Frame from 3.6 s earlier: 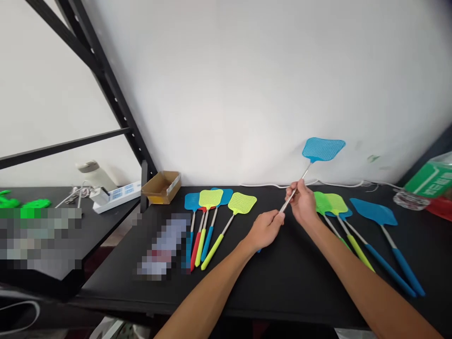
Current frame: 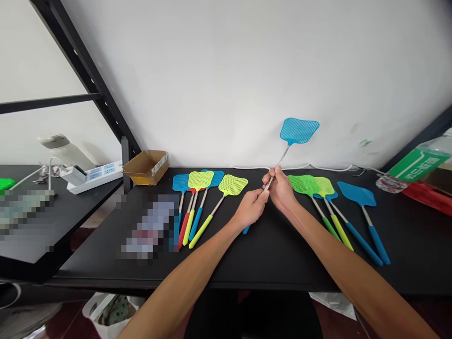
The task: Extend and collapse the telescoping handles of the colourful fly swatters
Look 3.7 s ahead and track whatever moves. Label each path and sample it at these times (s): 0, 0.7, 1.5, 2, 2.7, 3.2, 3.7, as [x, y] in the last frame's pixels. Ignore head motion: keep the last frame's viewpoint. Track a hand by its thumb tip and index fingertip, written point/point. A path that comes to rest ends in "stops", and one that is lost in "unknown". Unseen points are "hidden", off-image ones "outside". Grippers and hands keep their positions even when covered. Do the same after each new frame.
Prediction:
blue telescoping fly swatter: [276, 170] [266, 170] [274, 178] [286, 187] [280, 188] [277, 189] [276, 188]
left hand: [270, 190]/[265, 204] [264, 185]/[259, 203] [273, 195]/[266, 209] [279, 205]/[263, 219] [277, 202]/[263, 216] stops
right hand: [278, 164]/[272, 177] [264, 171]/[259, 184] [278, 163]/[273, 170] [298, 156]/[292, 178] [279, 166]/[283, 184] [276, 168]/[280, 185] [273, 168]/[278, 186]

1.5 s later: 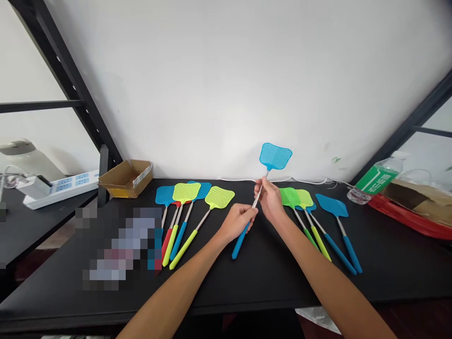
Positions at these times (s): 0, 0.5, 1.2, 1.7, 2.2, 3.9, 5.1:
blue telescoping fly swatter: [259, 192] [271, 201] [265, 202] [263, 202] [261, 201] [257, 203] [264, 201]
left hand: [259, 209]/[252, 222] [264, 219]/[249, 234] [263, 216]/[249, 230] [262, 215]/[250, 230] [263, 214]/[251, 230] [260, 211]/[251, 229] [263, 215]/[251, 228]
right hand: [263, 177]/[258, 184] [281, 171]/[276, 192] [264, 180]/[268, 197] [261, 181]/[265, 198] [259, 182]/[264, 199] [252, 186]/[254, 203] [264, 179]/[265, 196]

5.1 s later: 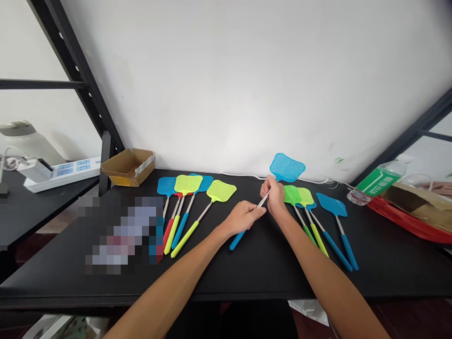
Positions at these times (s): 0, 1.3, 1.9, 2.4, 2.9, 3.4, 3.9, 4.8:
blue telescoping fly swatter: [266, 196] [258, 187] [267, 184] [265, 184] [262, 184] [259, 185] [258, 183] [261, 193]
left hand: [266, 209]/[252, 221] [257, 196]/[250, 215] [259, 199]/[255, 213] [258, 199]/[253, 213] [256, 197]/[252, 212] [254, 196]/[249, 211] [256, 194]/[250, 209] [258, 199]/[252, 214]
right hand: [267, 174]/[267, 191] [256, 179]/[255, 194] [265, 176]/[270, 192] [261, 178]/[266, 194] [256, 180]/[264, 198] [252, 182]/[260, 201] [257, 177]/[250, 193] [267, 175]/[254, 183]

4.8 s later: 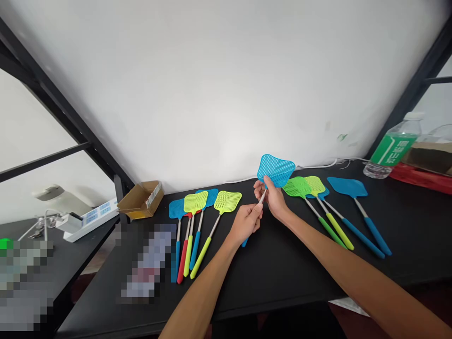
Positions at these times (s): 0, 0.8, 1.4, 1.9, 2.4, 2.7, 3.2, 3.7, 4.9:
blue telescoping fly swatter: [263, 195] [261, 195] [254, 194] [275, 200] [275, 207] [279, 210] [284, 210] [283, 210] [294, 204]
yellow-green telescoping fly swatter: [213, 229] [213, 229] [213, 229] [213, 229] [213, 229] [213, 229] [213, 229] [214, 229] [227, 222]
left hand: [261, 203]/[260, 219] [261, 203]/[259, 219] [255, 199]/[258, 216] [275, 216]/[269, 229] [275, 221]/[274, 229] [273, 222]/[273, 230] [272, 219]/[264, 233] [244, 207]/[244, 202] [246, 210]/[242, 200]
right hand: [265, 176]/[255, 187] [264, 178]/[255, 189] [253, 185]/[248, 193] [270, 179]/[273, 186] [278, 183]/[281, 171] [268, 188]/[264, 179] [261, 197]/[260, 194] [277, 197]/[268, 190] [279, 196]/[269, 184]

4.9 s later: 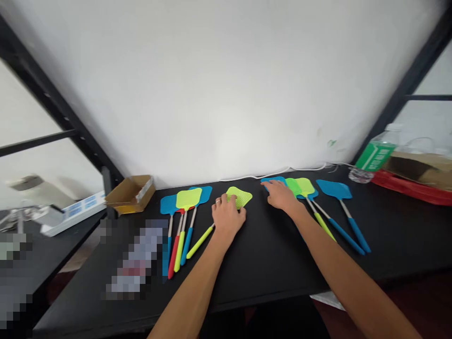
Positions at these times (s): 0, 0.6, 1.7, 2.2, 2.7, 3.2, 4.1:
yellow-green telescoping fly swatter: [219, 219] [220, 218] [243, 195] [244, 195] [245, 199] [243, 204] [242, 204]
left hand: [238, 208]/[235, 199] [231, 208]/[239, 196] [240, 202]/[241, 196] [245, 199]/[245, 208] [246, 198]/[248, 212] [251, 202]/[249, 212] [247, 198]/[248, 211]
right hand: [270, 196]/[261, 184] [245, 195]/[241, 186] [251, 180]/[245, 184] [250, 181]/[244, 187] [250, 181]/[245, 187] [240, 188]/[236, 198] [241, 188]/[233, 196]

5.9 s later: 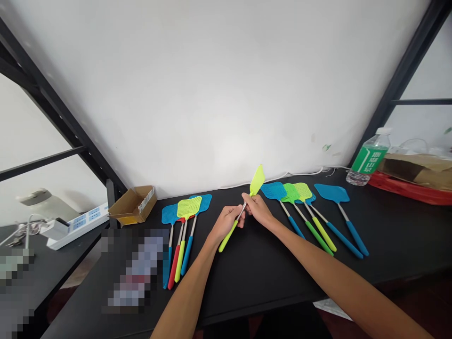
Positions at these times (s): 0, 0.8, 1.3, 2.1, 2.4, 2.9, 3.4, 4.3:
yellow-green telescoping fly swatter: [244, 207] [244, 210] [248, 194] [244, 200] stops
left hand: [244, 204]/[246, 220] [250, 210]/[245, 220] [244, 204]/[245, 205] [227, 195]/[229, 211] [234, 198]/[235, 213] [238, 201]/[238, 216] [234, 197]/[232, 213] [242, 203]/[244, 201]
right hand: [243, 193]/[251, 211] [241, 195]/[247, 210] [249, 186]/[250, 200] [241, 192]/[251, 209] [243, 192]/[253, 209] [238, 196]/[248, 215] [239, 194]/[249, 211] [243, 190]/[247, 211]

